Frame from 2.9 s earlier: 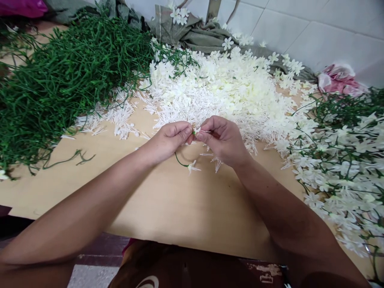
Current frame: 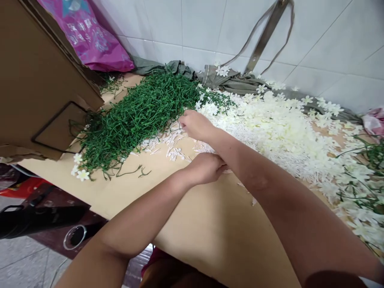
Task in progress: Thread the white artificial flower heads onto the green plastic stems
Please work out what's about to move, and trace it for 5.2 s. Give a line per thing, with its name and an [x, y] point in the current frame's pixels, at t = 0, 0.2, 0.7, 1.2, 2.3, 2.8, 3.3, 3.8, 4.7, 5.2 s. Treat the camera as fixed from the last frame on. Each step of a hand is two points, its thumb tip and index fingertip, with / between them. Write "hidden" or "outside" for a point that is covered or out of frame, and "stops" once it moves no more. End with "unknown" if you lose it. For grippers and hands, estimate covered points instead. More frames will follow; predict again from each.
green plastic stem: hidden hidden [211, 144] [220, 156] [214, 152] [221, 155] [229, 171] [220, 159] [220, 153] [227, 158]
white flower head: hidden hidden hidden hidden hidden hidden hidden [263, 153] [235, 156] [234, 158]
left hand: [226, 167]/[227, 172] [225, 154]/[228, 158] [216, 125]/[218, 137] [227, 139]/[218, 149] [231, 157]/[225, 156] [240, 162]/[228, 161] [232, 160]/[234, 156] [231, 158]/[230, 160] [228, 153]/[226, 155] [238, 159]/[232, 159]
right hand: [186, 126]/[182, 129] [198, 117]/[194, 121] [223, 140]/[215, 144] [230, 155]/[220, 160] [233, 161]/[236, 164] [231, 160]/[233, 161] [289, 141]/[288, 143] [261, 150]/[263, 154] [240, 162]/[240, 165] [235, 161]/[238, 164]

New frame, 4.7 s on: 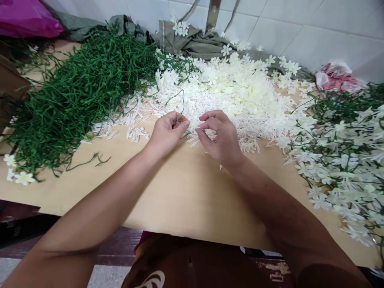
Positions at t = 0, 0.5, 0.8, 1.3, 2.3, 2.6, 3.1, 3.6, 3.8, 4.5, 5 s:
green plastic stem: [179, 124] [186, 128] [184, 126] [187, 129] [187, 130] [177, 146] [183, 167] [178, 132] [182, 133] stops
white flower head: [195, 125] [195, 128] [196, 126] [199, 126] [195, 137] [184, 167] [194, 161] [192, 126] [194, 129] [194, 133] [195, 130]
left hand: [189, 123]/[186, 125] [197, 127]/[192, 129] [199, 126]/[191, 128] [200, 130]/[194, 126] [201, 128]/[194, 132] [191, 143]/[187, 144] [188, 164]/[190, 163] [195, 133]/[185, 129] [196, 135]/[188, 132] [201, 135]/[193, 134] [198, 130]/[190, 130]
right hand: [199, 130]/[200, 133] [196, 130]/[200, 133] [195, 130]/[202, 128] [200, 127]/[207, 126] [193, 132]/[198, 129] [204, 147]/[207, 145] [204, 159]/[204, 162] [198, 129]/[199, 132] [199, 130]/[200, 135] [198, 133]/[199, 138] [198, 130]/[199, 134]

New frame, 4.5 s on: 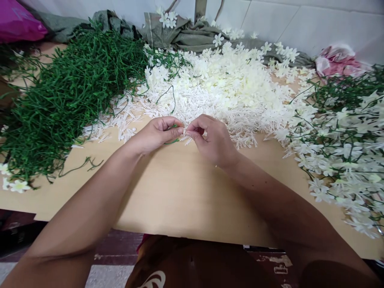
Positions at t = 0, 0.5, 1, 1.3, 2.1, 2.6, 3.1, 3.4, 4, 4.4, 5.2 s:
green plastic stem: [175, 134] [173, 132] [175, 132] [174, 130] [190, 135] [183, 137] [183, 136] [186, 134] [181, 130] [182, 129] [179, 134]
white flower head: [185, 131] [186, 127] [186, 126] [185, 128] [192, 125] [193, 128] [190, 125] [190, 128] [191, 123] [189, 125] [190, 129]
left hand: [192, 133]/[185, 132] [188, 128]/[181, 128] [182, 134]/[182, 134] [178, 133]/[179, 132] [185, 136]/[186, 135] [195, 130]/[187, 133] [194, 131]/[182, 132] [194, 132]/[184, 132] [189, 129]/[185, 129] [185, 130]/[185, 129] [190, 132]/[184, 131]
right hand: [189, 131]/[191, 136] [189, 127]/[191, 132] [187, 128]/[191, 131] [183, 131]/[194, 131] [193, 127]/[199, 132] [194, 126]/[202, 129] [191, 126]/[200, 132] [191, 125]/[199, 131] [193, 122]/[199, 128] [190, 123]/[196, 127] [180, 140]/[191, 131]

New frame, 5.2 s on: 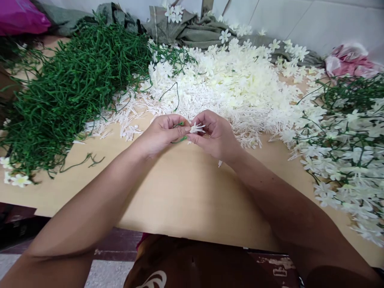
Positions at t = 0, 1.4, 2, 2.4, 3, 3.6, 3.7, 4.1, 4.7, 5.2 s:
green plastic stem: [182, 132] [185, 141] [186, 151] [188, 143] [188, 144] [188, 142] [189, 142] [191, 142] [192, 117] [150, 100]
white flower head: [194, 128] [194, 130] [196, 135] [196, 126] [195, 128] [193, 128] [193, 129] [192, 130] [208, 119] [176, 104]
left hand: [194, 131]/[187, 130] [201, 123]/[185, 137] [197, 131]/[187, 143] [201, 123]/[193, 139] [196, 130]/[186, 142] [199, 127]/[185, 138] [195, 129]/[187, 138] [189, 132]/[187, 139] [191, 120]/[191, 119] [146, 79]/[146, 96]
right hand: [184, 139]/[195, 130] [189, 131]/[201, 133] [188, 142]/[200, 138] [189, 134]/[199, 133] [189, 131]/[201, 134] [187, 134]/[199, 136] [187, 135]/[199, 135] [184, 132]/[198, 134] [199, 116]/[211, 123] [203, 144]/[205, 147]

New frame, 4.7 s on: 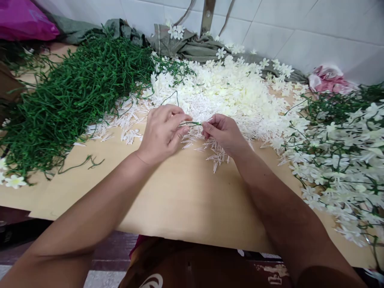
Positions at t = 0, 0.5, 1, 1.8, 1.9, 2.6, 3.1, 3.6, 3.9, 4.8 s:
green plastic stem: [191, 123] [153, 107] [180, 135] [177, 127] [178, 129] [178, 128] [179, 128] [181, 130] stops
white flower head: [205, 126] [176, 112] [188, 146] [188, 140] [188, 140] [189, 140] [189, 143] [189, 146] stops
white flower head: hidden hidden [207, 109] [193, 115] [187, 118] [189, 124] stops
left hand: [189, 127]/[190, 125] [151, 89]/[149, 103] [198, 131]/[186, 138] [190, 125]/[186, 124] [192, 126]/[185, 124] [185, 126]/[179, 131] [188, 128]/[183, 132] stops
right hand: [197, 123]/[208, 129] [200, 148]/[202, 151] [207, 109]/[206, 108] [194, 110]/[196, 114] [191, 119]/[193, 122] [195, 124]/[194, 126] [196, 124]/[195, 128] [193, 125]/[193, 128] [194, 124]/[196, 127] [194, 128]/[195, 130]

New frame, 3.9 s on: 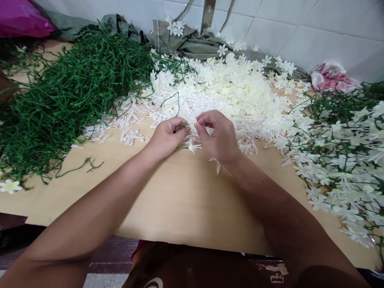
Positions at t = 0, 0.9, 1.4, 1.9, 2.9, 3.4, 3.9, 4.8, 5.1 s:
green plastic stem: [182, 131] [182, 132] [187, 138] [184, 143] [184, 146] [185, 148] [185, 148] [179, 132] [182, 134]
white flower head: [193, 124] [193, 125] [195, 127] [193, 129] [192, 131] [192, 132] [191, 135] [192, 133] [194, 131]
left hand: [192, 129]/[188, 133] [191, 130]/[188, 134] [191, 130]/[191, 136] [194, 127]/[185, 139] [194, 133]/[182, 142] [195, 135]/[183, 143] [191, 134]/[183, 143] [187, 135]/[185, 133] [194, 136]/[190, 134]
right hand: [197, 125]/[199, 128] [196, 128]/[198, 131] [196, 126]/[200, 124] [193, 127]/[197, 125] [187, 138]/[196, 135] [190, 140]/[195, 136] [183, 138]/[192, 138] [198, 133]/[199, 136] [194, 132]/[199, 133]

